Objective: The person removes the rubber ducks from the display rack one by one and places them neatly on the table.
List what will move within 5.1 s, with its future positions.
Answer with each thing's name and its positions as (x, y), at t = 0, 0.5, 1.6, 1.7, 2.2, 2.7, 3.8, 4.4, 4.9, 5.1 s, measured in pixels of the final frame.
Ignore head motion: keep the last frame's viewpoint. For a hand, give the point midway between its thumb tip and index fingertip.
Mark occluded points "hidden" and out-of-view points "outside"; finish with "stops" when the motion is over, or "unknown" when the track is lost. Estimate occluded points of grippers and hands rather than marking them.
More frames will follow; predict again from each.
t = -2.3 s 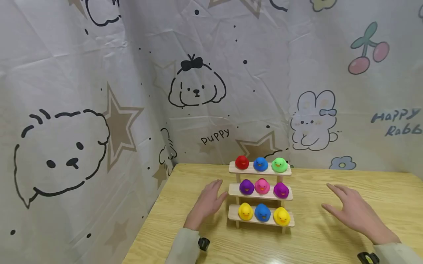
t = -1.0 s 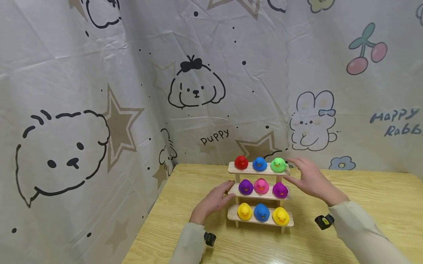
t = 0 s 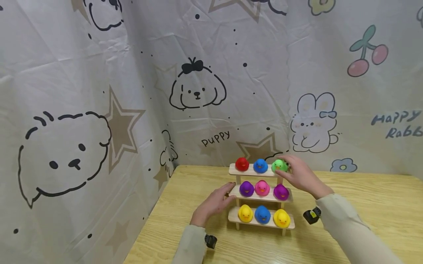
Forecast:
green rubber duck: (280, 166) (282, 166) (310, 175) (313, 178) (318, 190) (318, 200) (315, 202) (309, 199) stops
right hand: (273, 164) (278, 165) (305, 173) (307, 176) (312, 188) (312, 199) (310, 200) (305, 198) (305, 195) (305, 193)

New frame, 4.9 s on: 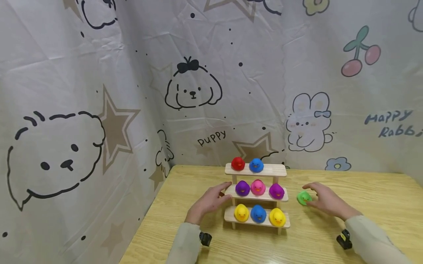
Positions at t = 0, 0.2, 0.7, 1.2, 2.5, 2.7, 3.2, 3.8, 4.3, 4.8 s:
purple rubber duck: (276, 191) (276, 191) (276, 191) (276, 191) (278, 192) (281, 191) (293, 190) (309, 192) (318, 195) (325, 197)
right hand: (301, 194) (300, 192) (293, 191) (283, 192) (273, 192) (276, 192) (288, 190) (303, 192) (313, 195) (319, 197)

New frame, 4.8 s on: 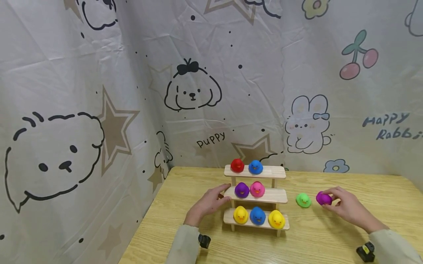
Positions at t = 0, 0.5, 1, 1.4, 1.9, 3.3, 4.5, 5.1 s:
right hand: (318, 199) (320, 201) (318, 202) (318, 203) (318, 202) (309, 203) (288, 214) (278, 216)

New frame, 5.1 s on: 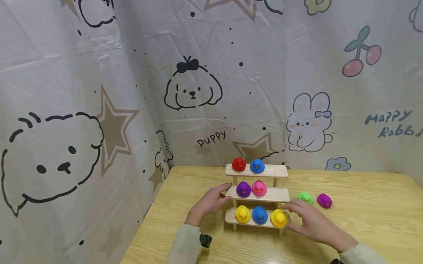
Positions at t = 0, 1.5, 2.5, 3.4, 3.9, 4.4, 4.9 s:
yellow rubber duck: (279, 219) (286, 218) (314, 206) (331, 200) (340, 200) (343, 202) (343, 203)
right hand: (280, 215) (281, 216) (310, 205) (327, 199) (336, 199) (338, 199) (339, 201)

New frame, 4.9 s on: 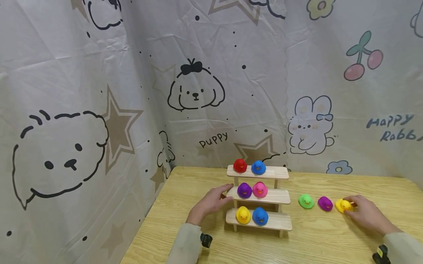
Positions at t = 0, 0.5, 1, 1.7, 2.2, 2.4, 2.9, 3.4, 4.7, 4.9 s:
right hand: (340, 203) (339, 202) (337, 202) (321, 196) (303, 188) (296, 183) (282, 176) (270, 170) (255, 166) (255, 167)

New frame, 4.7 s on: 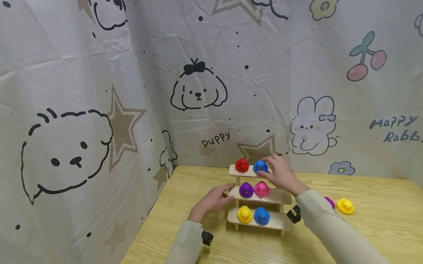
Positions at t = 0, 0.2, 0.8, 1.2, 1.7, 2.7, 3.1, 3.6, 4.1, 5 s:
blue rubber duck: (260, 167) (260, 167) (268, 169) (282, 172) (303, 176) (316, 200) (318, 209) (316, 217) (315, 219) (313, 219)
right hand: (257, 166) (257, 167) (264, 169) (278, 172) (297, 177) (310, 199) (312, 209) (311, 216) (309, 219) (310, 219)

